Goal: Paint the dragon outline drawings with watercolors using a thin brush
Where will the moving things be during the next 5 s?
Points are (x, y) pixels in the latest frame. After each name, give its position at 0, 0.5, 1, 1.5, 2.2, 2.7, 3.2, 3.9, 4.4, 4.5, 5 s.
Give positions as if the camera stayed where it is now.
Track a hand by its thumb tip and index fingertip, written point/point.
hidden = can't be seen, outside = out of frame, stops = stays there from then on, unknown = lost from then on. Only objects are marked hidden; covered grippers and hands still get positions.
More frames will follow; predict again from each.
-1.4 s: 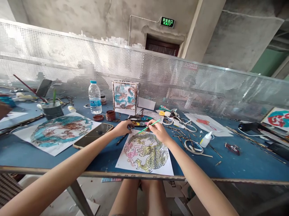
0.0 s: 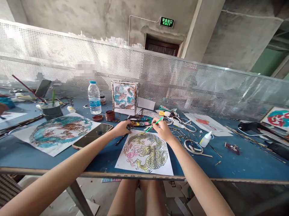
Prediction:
thin green paintbrush: (153, 125) (156, 124) (159, 124) (161, 124) (165, 127) (165, 123) (154, 123) (153, 124) (151, 126) stops
right hand: (152, 124)/(153, 127) (156, 123)/(156, 125) (159, 121)/(159, 123) (160, 121)/(161, 123) (162, 122)/(162, 126) (163, 120)/(162, 123) (157, 119)/(154, 119) (155, 122)/(152, 123) (152, 125)/(150, 126) stops

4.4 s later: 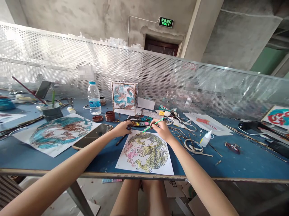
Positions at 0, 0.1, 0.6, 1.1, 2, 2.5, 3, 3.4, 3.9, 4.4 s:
thin green paintbrush: (151, 126) (152, 126) (152, 126) (151, 126) (152, 122) (152, 122) (152, 122) (154, 121) (158, 121) (154, 124)
right hand: (152, 125)/(150, 126) (153, 125)/(151, 126) (153, 124)/(151, 126) (153, 125)/(152, 127) (155, 121)/(152, 122) (155, 121)/(152, 122) (155, 121)/(152, 122) (158, 118)/(156, 120) (162, 115)/(161, 118) (157, 119)/(156, 122)

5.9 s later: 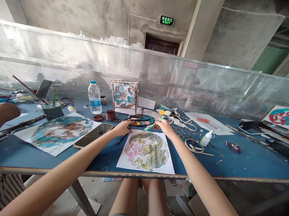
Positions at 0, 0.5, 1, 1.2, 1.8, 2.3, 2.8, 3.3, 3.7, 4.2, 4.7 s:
thin green paintbrush: (154, 124) (156, 124) (158, 124) (157, 124) (160, 123) (162, 123) (166, 124) (168, 117) (156, 119) (157, 120) (166, 114)
yellow and pink dragon drawing: (146, 151) (146, 151) (146, 151) (146, 151) (146, 151) (146, 151) (146, 151) (146, 151) (146, 151) (148, 150) (142, 141)
left hand: (132, 131)/(134, 126) (132, 132)/(133, 126) (132, 131)/(134, 126) (132, 131)/(134, 126) (132, 132)/(134, 126) (131, 132)/(134, 126) (132, 132)/(134, 126) (132, 131)/(134, 127) (132, 131)/(132, 128) (133, 133)/(132, 129) (135, 118)/(132, 117)
right hand: (155, 122)/(155, 123) (157, 122)/(157, 124) (159, 122)/(159, 123) (159, 121)/(159, 122) (161, 120)/(161, 121) (164, 119)/(163, 121) (166, 117)/(167, 122) (168, 115)/(166, 116) (157, 119)/(153, 119) (157, 119)/(153, 119) (164, 114)/(161, 113)

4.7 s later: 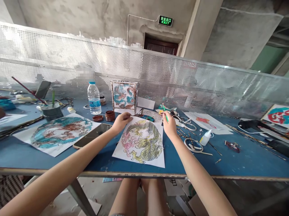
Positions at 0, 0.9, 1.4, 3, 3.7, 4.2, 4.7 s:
thin green paintbrush: (165, 114) (174, 112) (171, 113) hidden (182, 116) (185, 113) (182, 114)
yellow and pink dragon drawing: (142, 141) (150, 117) (146, 117) hidden (169, 115) stops
left hand: (134, 119)/(131, 117) (134, 118)/(133, 117) (132, 117)/(131, 117) (111, 117)/(111, 113) (106, 133)/(105, 119) (102, 117)/(99, 117) (104, 122)/(101, 120)
right hand: (163, 114)/(160, 114) (167, 112)/(172, 112) (164, 116)/(168, 114) unknown

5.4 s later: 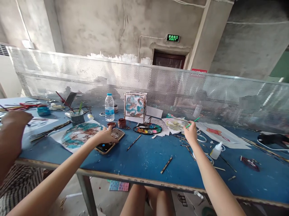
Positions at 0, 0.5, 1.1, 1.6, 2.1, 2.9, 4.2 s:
thin green paintbrush: (192, 124) (192, 124) (164, 126) (167, 127) (166, 127) (168, 127) (182, 125)
smartphone in a tan case: (111, 141) (113, 141) (135, 136) (120, 139) (109, 141) (107, 142) hidden
left hand: (118, 141)/(112, 127) (119, 128)/(117, 132) (131, 125)/(133, 125) unknown
right hand: (185, 126)/(188, 122) (185, 125)/(188, 122) (162, 132)/(160, 129) (165, 131)/(163, 129) (164, 131)/(162, 129) (165, 130)/(163, 128) (178, 125)/(178, 124)

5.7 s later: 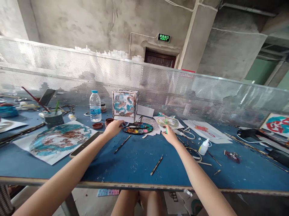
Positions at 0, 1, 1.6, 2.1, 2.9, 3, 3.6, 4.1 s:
thin green paintbrush: (166, 126) (163, 129) (160, 129) (161, 126) (176, 118) (181, 117) (199, 119) (193, 112)
white outline drawing sheet: (154, 125) (154, 125) (154, 125) (153, 125) (160, 123) (164, 124) (175, 122) (173, 118)
left hand: (122, 127)/(125, 126) (135, 138)/(137, 137) (136, 140)/(138, 136) (136, 139)/(138, 136) (136, 141)/(138, 137) stops
right hand: (162, 132)/(162, 127) (157, 132)/(159, 128) (159, 133)/(156, 128) (161, 130)/(157, 126) (175, 124)/(172, 120) (179, 123)/(177, 119) (191, 119)/(196, 117) (174, 122)/(178, 112)

